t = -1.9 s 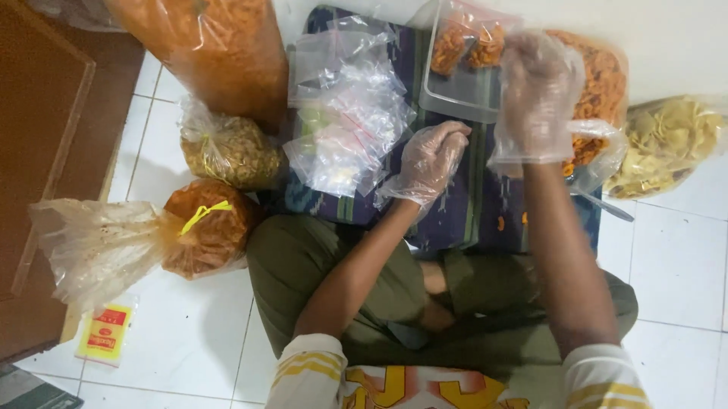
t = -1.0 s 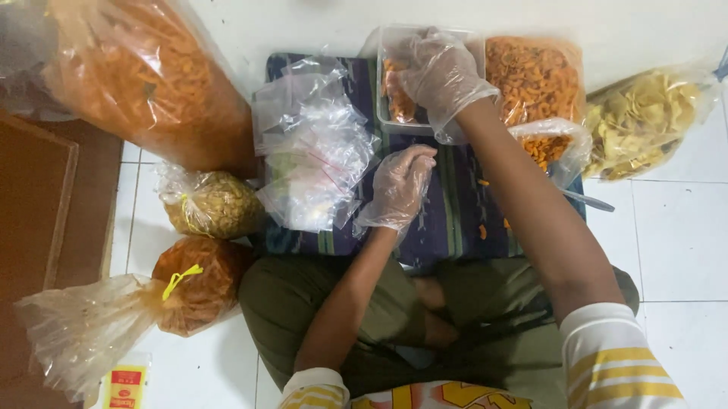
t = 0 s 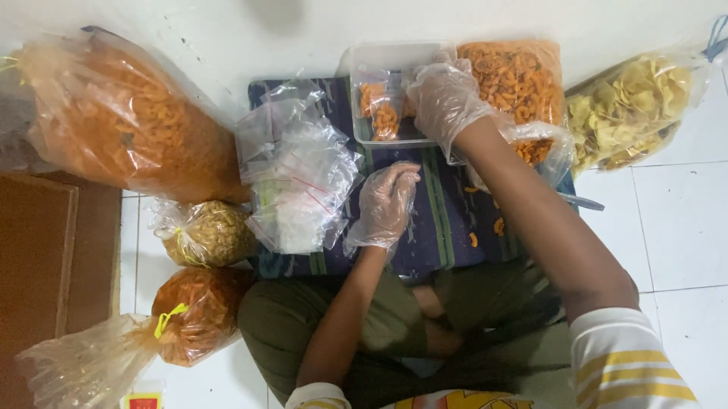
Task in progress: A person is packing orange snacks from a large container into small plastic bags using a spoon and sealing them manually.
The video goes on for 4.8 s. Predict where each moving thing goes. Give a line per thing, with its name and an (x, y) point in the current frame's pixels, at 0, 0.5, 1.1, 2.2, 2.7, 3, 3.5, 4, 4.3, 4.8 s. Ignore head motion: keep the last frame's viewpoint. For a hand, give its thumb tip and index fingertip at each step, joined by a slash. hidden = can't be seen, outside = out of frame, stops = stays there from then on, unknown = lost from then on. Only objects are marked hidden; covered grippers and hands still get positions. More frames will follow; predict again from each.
small zip bag filled with orange snacks: (407, 107) (397, 113) (402, 100) (415, 88) stops
small empty clear zip bag: hidden hidden hidden hidden (324, 161) (313, 169) (452, 206) (461, 209) (462, 213) (451, 218)
left hand: (406, 174)/(418, 169) (405, 173)/(417, 168) (406, 175)/(418, 172) (378, 181)/(385, 190) (387, 190)/(392, 191) (397, 196)/(403, 192) (424, 199)/(427, 193) (434, 209)/(438, 200) (455, 210)/(454, 201) (437, 204)/(439, 202)
right hand: (429, 108)/(426, 87) (394, 98)/(408, 104) (403, 116)/(401, 93) (349, 163)/(353, 158) (375, 158)/(363, 152) (342, 155)/(340, 156) (462, 204)/(466, 197) (476, 206)/(475, 198) (472, 208)/(471, 201) (468, 206)/(471, 198)

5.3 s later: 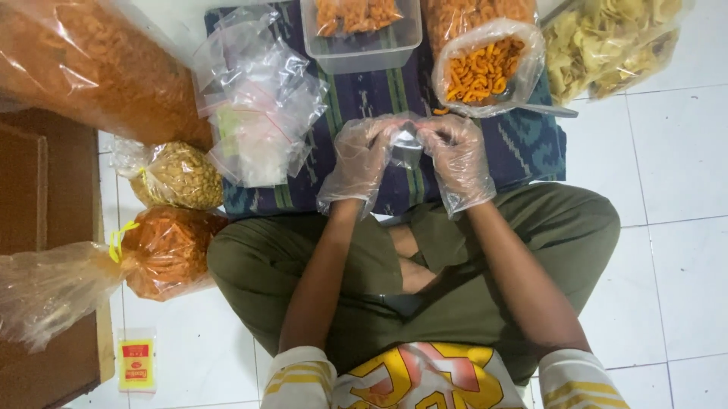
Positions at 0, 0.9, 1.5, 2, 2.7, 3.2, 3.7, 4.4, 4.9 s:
left hand: (392, 122)/(399, 123) (412, 122)/(416, 123) (412, 117)/(414, 120) (406, 119)/(408, 127) (410, 123)/(413, 131) (406, 119)/(409, 127) (407, 120)/(407, 123) stops
right hand: (416, 129)/(416, 123) (421, 127)/(421, 119) (423, 123)/(429, 109) (419, 126)/(423, 126) (416, 126)/(418, 128) (420, 126)/(429, 115) (417, 127)/(425, 113) (419, 125)/(421, 116) (411, 126)/(415, 120)

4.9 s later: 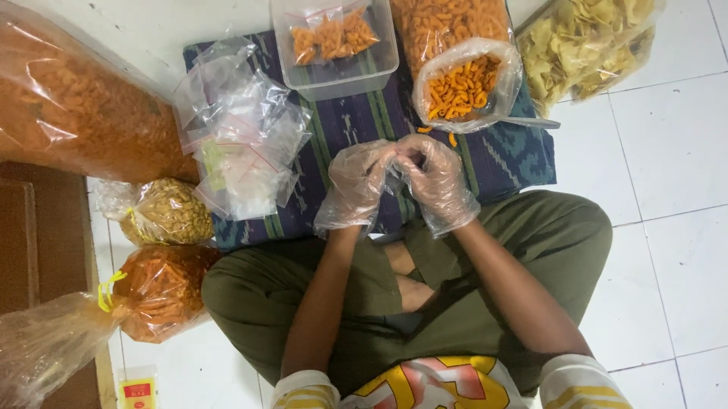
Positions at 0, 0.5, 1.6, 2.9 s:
small empty clear zip bag: (394, 172) (397, 173) (403, 177) (393, 138)
left hand: (391, 150)/(393, 153) (396, 149)/(398, 149) (390, 152)/(395, 152) (381, 141)/(376, 143)
right hand: (393, 151)/(396, 145) (394, 150)/(404, 150) (396, 153)/(403, 157) (416, 134)/(412, 128)

